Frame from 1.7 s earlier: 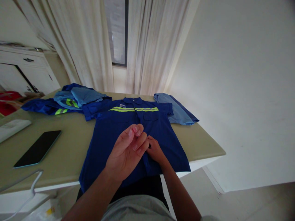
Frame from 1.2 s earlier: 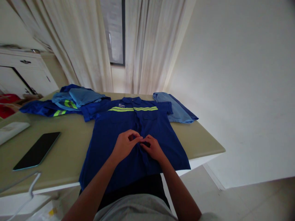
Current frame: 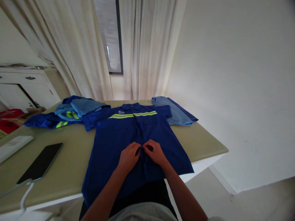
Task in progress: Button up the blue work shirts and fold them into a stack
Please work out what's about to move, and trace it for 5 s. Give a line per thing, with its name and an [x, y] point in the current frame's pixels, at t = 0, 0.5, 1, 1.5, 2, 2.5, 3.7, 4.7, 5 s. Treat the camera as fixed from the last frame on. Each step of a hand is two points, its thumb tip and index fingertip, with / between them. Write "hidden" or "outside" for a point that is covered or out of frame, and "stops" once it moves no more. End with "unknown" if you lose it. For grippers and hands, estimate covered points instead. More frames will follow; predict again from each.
left hand: [139, 149]/[141, 149] [138, 149]/[141, 149] [140, 149]/[140, 147] [138, 150]/[140, 148] [138, 151]/[138, 150] [139, 151]/[141, 151] [138, 134]/[138, 138] [137, 133]/[137, 133] [137, 134]/[138, 135]
right hand: [144, 147]/[143, 148] [144, 148]/[143, 148] [144, 150]/[142, 149] [143, 150]/[141, 149] [143, 150]/[141, 149] [143, 148]/[142, 149] [143, 129]/[142, 131] [143, 131]/[143, 133] [139, 131]/[140, 130]

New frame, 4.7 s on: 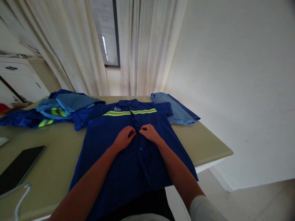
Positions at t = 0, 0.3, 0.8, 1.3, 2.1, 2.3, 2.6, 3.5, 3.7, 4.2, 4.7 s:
right hand: [140, 131]/[141, 133] [137, 131]/[138, 130] [137, 134]/[137, 133] [137, 133]/[138, 132] [136, 133]/[137, 133] [137, 134]/[138, 132] [137, 134]/[137, 133] [136, 135]/[135, 134] [136, 136]/[135, 135] [136, 136]/[135, 135] [137, 133]/[135, 133]

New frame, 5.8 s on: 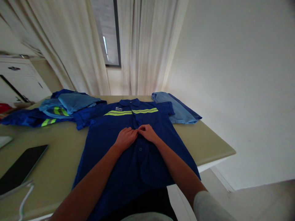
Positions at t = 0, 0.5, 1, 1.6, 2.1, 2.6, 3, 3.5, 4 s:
dark blue work shirt with yellow chest stripes: [138, 136] [137, 136] [137, 136] [137, 136] [136, 143] [138, 147] stops
left hand: [136, 134]/[137, 134] [136, 133]/[135, 133] [135, 133]/[135, 132] [133, 131]/[134, 126] [138, 146]/[135, 134] [133, 129]/[132, 126] [133, 133]/[135, 129] [133, 132]/[134, 132] [135, 131]/[134, 132]
right hand: [138, 131]/[137, 132] [138, 131]/[137, 132] [138, 133]/[137, 131] [140, 131]/[139, 125] [137, 129]/[136, 126] [143, 125]/[139, 125] [133, 129]/[138, 131] [135, 132]/[138, 132] [138, 128]/[137, 129]

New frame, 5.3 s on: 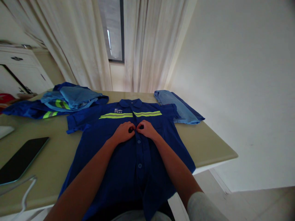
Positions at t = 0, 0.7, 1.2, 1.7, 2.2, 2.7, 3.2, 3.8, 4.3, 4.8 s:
left hand: [133, 130]/[134, 130] [134, 131]/[134, 130] [136, 128]/[134, 128] [134, 135]/[133, 126] [134, 123]/[136, 120] [134, 122]/[135, 121] [133, 124]/[137, 124] [134, 122]/[136, 122] stops
right hand: [138, 130]/[137, 129] [136, 129]/[136, 129] [140, 126]/[137, 125] [134, 125]/[139, 124] [140, 122]/[140, 122] [140, 120]/[140, 122] [136, 119]/[138, 123] [137, 123]/[138, 122] stops

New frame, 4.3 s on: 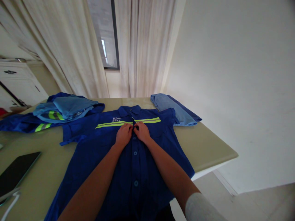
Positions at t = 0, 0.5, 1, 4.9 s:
left hand: [131, 128]/[133, 128] [131, 128]/[132, 128] [130, 128]/[132, 127] [136, 148]/[138, 143]

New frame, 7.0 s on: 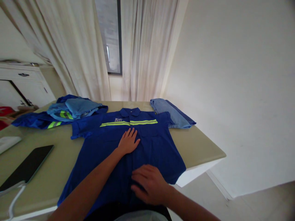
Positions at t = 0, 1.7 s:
left hand: [139, 139]/[137, 131] [106, 117]/[106, 115]
right hand: [134, 189]/[128, 179] [153, 116]/[151, 113]

